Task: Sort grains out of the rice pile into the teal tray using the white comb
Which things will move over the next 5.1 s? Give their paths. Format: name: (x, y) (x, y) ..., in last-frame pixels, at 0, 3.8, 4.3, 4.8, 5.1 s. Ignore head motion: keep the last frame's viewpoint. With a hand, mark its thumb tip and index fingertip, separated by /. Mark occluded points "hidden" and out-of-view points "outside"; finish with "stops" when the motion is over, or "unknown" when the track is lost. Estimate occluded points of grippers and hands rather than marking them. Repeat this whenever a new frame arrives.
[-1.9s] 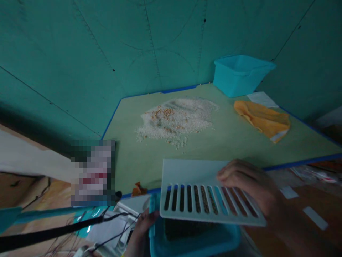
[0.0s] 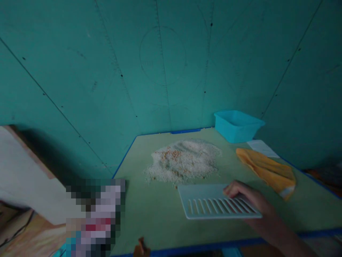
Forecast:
white slotted comb: (214, 201) (198, 178) (206, 196) (214, 220) (215, 224)
single soybean: (176, 186) (181, 203) (198, 224) hidden hidden
right hand: (233, 207)/(231, 204) (212, 173)/(210, 165) (223, 190)/(220, 182) (238, 214)/(238, 208) (241, 218)/(237, 208)

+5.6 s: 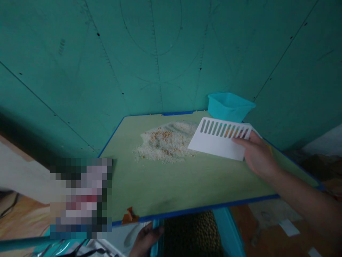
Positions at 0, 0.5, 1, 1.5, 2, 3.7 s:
white slotted comb: (221, 138) (218, 143) (218, 146) (215, 156) (220, 183) (162, 155)
teal tray of beans: (194, 234) (195, 234) (194, 235) (190, 229) hidden (155, 250)
single soybean: hidden (193, 157) (191, 162) (193, 174) (191, 207) hidden
left hand: (164, 225)/(164, 221) (160, 226)/(157, 225) (164, 225)/(160, 228) (155, 217)/(150, 223) unknown
right hand: (233, 138)/(236, 132) (230, 141)/(231, 135) (231, 145)/(231, 136) (230, 153)/(230, 148) (236, 178)/(233, 162) (175, 151)/(175, 140)

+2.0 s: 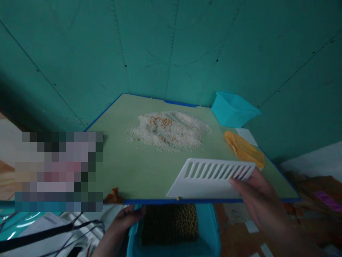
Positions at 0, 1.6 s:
white slotted comb: (212, 179) (160, 140)
right hand: (230, 177)/(230, 162) (175, 139)/(177, 127)

